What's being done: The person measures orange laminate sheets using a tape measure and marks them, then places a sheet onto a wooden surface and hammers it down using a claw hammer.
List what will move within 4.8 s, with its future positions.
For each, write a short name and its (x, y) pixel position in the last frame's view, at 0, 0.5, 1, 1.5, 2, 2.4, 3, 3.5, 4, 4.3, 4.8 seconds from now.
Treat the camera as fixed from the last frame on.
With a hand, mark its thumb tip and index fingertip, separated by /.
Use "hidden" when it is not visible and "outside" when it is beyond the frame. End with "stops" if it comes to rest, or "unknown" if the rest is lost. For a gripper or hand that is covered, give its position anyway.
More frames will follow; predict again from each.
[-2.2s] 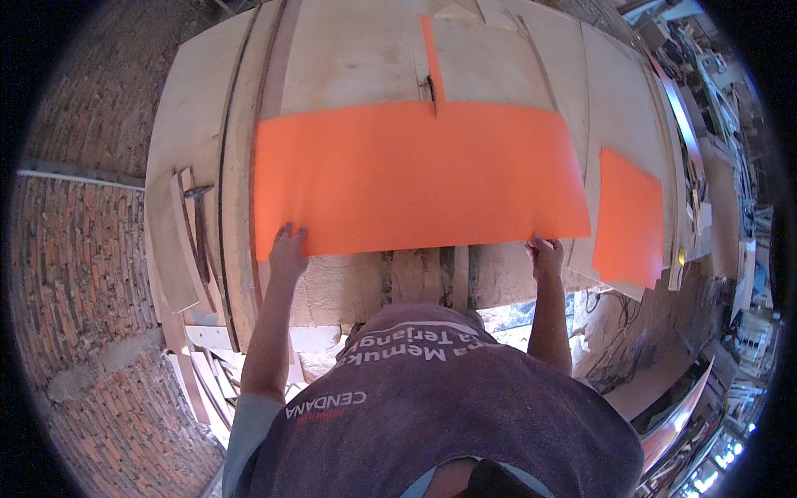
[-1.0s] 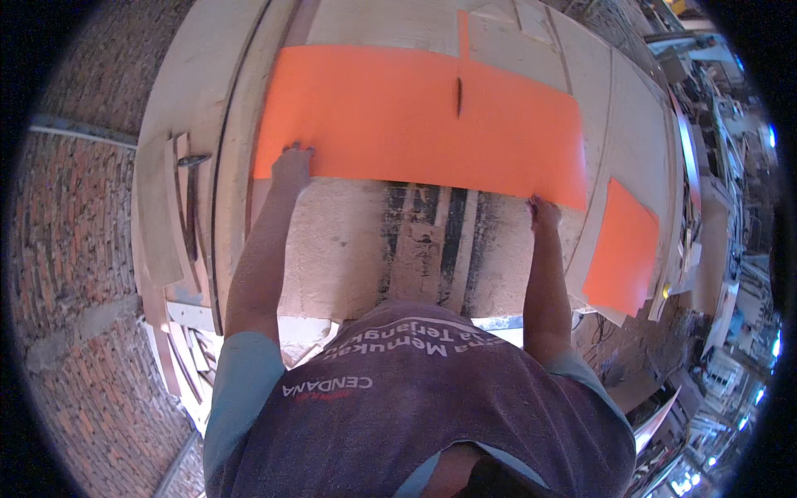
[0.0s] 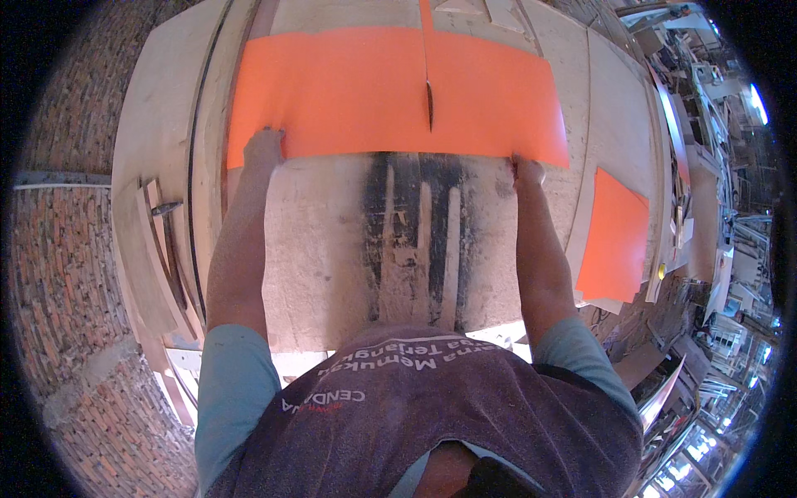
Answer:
orange laminate sheet: (392, 92) (392, 83) (348, 59) outside outside (697, 117) (605, 232) (594, 231) (594, 240) (598, 246) (571, 263)
orange laminate offcut: hidden hidden (508, 97) (567, 194) (622, 308) (630, 363) (666, 357) (685, 260) (672, 232) stops
left hand: (275, 150)/(279, 136) (278, 132)/(284, 121) (274, 111)/(277, 101) (92, 108)/(92, 101) unknown
right hand: (514, 150)/(517, 150) (515, 138)/(521, 137) (546, 140)/(545, 140) (617, 256)/(623, 251) (616, 375)/(620, 370) (619, 406)/(623, 402) (650, 399)/(654, 395) (691, 290)/(693, 284) (568, 325)/(564, 323) (548, 297)/(547, 299) (615, 311)/(599, 310)

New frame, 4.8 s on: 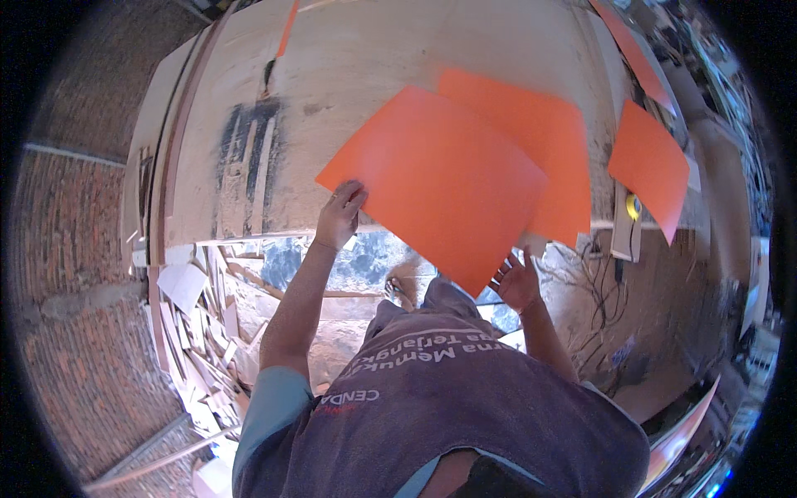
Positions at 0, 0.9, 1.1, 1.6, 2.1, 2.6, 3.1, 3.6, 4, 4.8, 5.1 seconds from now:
orange laminate sheet: (433, 181) (393, 141) stops
T-shaped wooden saw fence: (164, 156) (164, 156) (164, 156) (164, 156) (164, 156) (164, 156) (158, 190) (138, 193) (151, 217) (159, 195) (196, 192)
long pinkish-brown strip: (177, 143) (177, 143) (177, 143) (177, 143) (179, 127) (144, 148) (136, 153) stops
left hand: (355, 206)/(365, 193) (250, 316)/(246, 314) (213, 332)/(210, 332) (189, 333)/(190, 334) (158, 300)/(163, 299) (142, 264)/(151, 266) (148, 260)/(155, 258) (134, 255)/(139, 252) (165, 285)/(178, 291) (144, 215)/(140, 214) (155, 195)/(150, 193)
right hand: (524, 248)/(497, 247) (396, 273)/(405, 283) (323, 282)/(334, 286) (190, 212)/(193, 205) (185, 179)/(196, 171) (144, 190)/(147, 190) (208, 257)/(224, 262) (187, 243)/(201, 240) (177, 288)/(189, 279) (172, 288)/(166, 265) (203, 281)/(198, 257)

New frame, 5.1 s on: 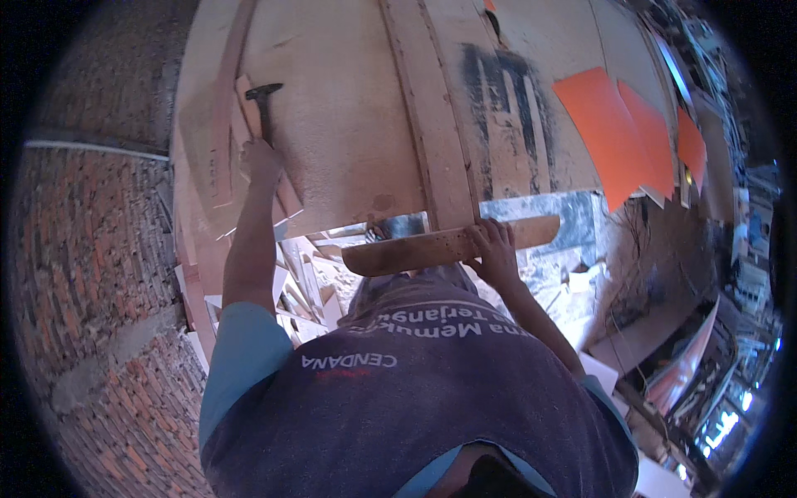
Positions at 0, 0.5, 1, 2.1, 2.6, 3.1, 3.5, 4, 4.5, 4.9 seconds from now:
claw hammer: (265, 122) (299, 145) (472, 120) (447, 144) (428, 75) (405, 71) (406, 44) (402, 33) (395, 46) (391, 45)
T-shaped wooden saw fence: (436, 137) (415, 129) (424, 130) (418, 112) (386, 192) (380, 184) stops
left hand: (276, 148)/(261, 146) (309, 164)/(300, 172) (385, 219)/(379, 239) (417, 220)/(417, 217) (377, 327)/(370, 325) (379, 343)/(370, 340) stops
right hand: (469, 258)/(471, 226) (429, 217)/(424, 177) (472, 130)/(466, 112) (460, 156)/(442, 135) (434, 89)/(424, 66) (419, 86)/(405, 65) (416, 58)/(403, 38) (413, 54)/(399, 33) (409, 55)/(393, 39) (408, 59)/(391, 37)

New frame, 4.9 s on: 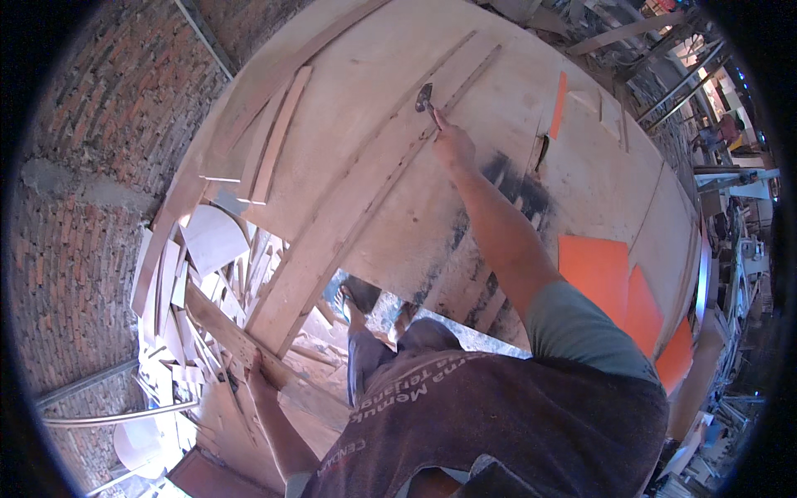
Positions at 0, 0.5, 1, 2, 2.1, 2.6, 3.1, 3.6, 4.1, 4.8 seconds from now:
orange laminate sheet: (594, 276) (594, 276) (594, 276) (594, 276) (594, 276) (594, 276) (594, 276) (578, 302) (574, 302) (580, 298)
claw hammer: (433, 116) (474, 227) (501, 282) stops
T-shaped wooden saw fence: (336, 222) (358, 186) (350, 88) (397, 178) (399, 170) (403, 147) (433, 131) stops
left hand: (255, 352)/(252, 348) (246, 343)/(256, 331) (260, 209)/(240, 190) (335, 286)/(347, 267) (337, 284)/(347, 264) (337, 298)/(338, 262) (488, 368)/(494, 345) (555, 388)/(563, 371) (588, 368)/(596, 352) (541, 408)/(542, 396)
right hand: (441, 138)/(439, 110) (470, 235)/(476, 220) (461, 293)/(477, 258) (414, 312)/(404, 315) (413, 309)/(404, 313) (435, 345)/(428, 350) (414, 428)/(413, 425) (495, 453)/(494, 454) (580, 434)/(580, 435) (645, 375)/(653, 379)

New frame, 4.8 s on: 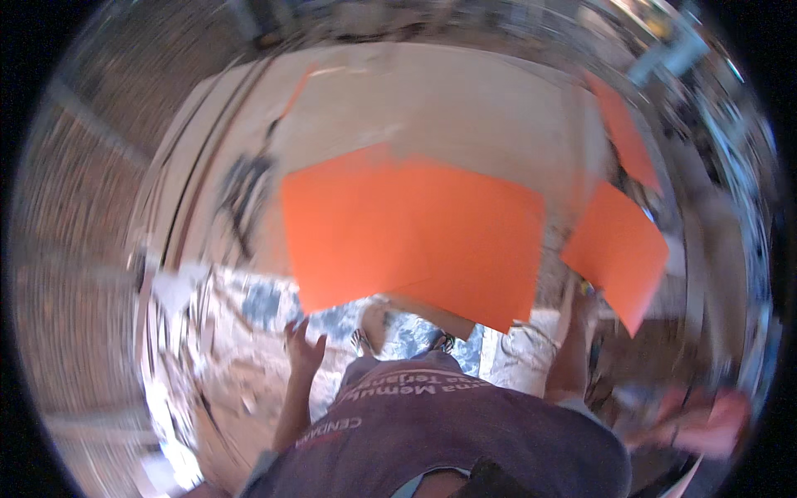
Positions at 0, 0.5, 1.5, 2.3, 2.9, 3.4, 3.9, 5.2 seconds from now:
yellow tape measure: (585, 288) (399, 287) (234, 222) (309, 149) (310, 141) (305, 143) (297, 143) (288, 145)
T-shaped wooden saw fence: (193, 174) (193, 174) (193, 174) (213, 200) (209, 190) (208, 191) (200, 187) (194, 179)
left hand: (322, 340)/(305, 320) (278, 338)/(278, 335) (142, 272)/(147, 274) (167, 261)/(174, 268) (168, 259)/(178, 270) (167, 261)/(178, 273) (164, 260)/(173, 264) (163, 260)/(171, 261)
right hand: (579, 285)/(601, 286) (413, 280)/(407, 265) (238, 225)/(242, 223) (309, 151)/(319, 151) (307, 143)/(316, 143) (303, 145)/(312, 144) (294, 145)/(302, 145) (286, 146)/(293, 145)

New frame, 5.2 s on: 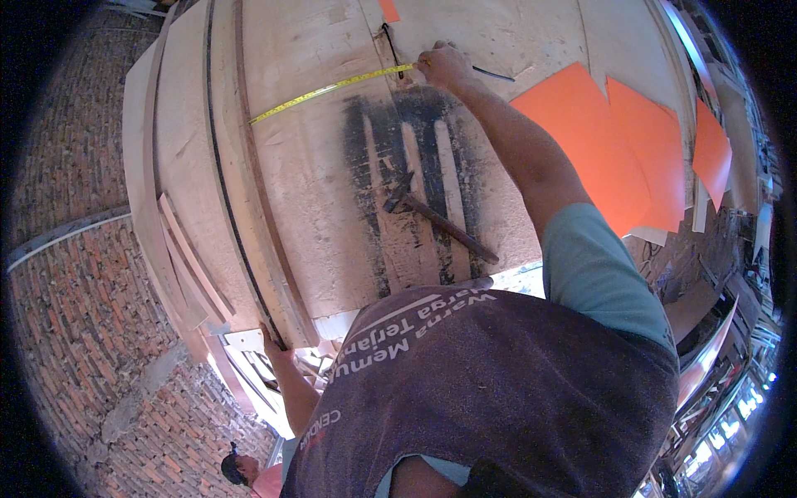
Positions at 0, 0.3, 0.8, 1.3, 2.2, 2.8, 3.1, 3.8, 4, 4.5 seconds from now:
claw hammer: (442, 224) (442, 224) (442, 224) (442, 224) (442, 224) (442, 224) (441, 221) (440, 214) (345, 258) (283, 309)
yellow tape measure: (426, 63) (425, 64) (423, 65) (422, 66) (431, 67) (229, 228) (213, 280) stops
T-shaped wooden saw fence: (237, 187) (236, 185) (236, 183) (236, 185) (249, 237) (267, 259) (258, 244) (256, 218) stops
left hand: (260, 325)/(269, 315) (261, 323)/(270, 315) (262, 324)/(269, 316) (262, 325)/(269, 318) (267, 323)/(270, 317) (276, 357)/(270, 368) (300, 324)/(261, 336) (303, 299)/(259, 315) stops
right hand: (417, 66)/(422, 62) (417, 66)/(422, 63) (417, 66)/(419, 63) (417, 66)/(420, 64) (420, 69)/(427, 64) (238, 239)/(224, 220) (218, 277)/(200, 270) (437, 212)/(444, 195) (374, 255)/(356, 237) (320, 298)/(291, 297)

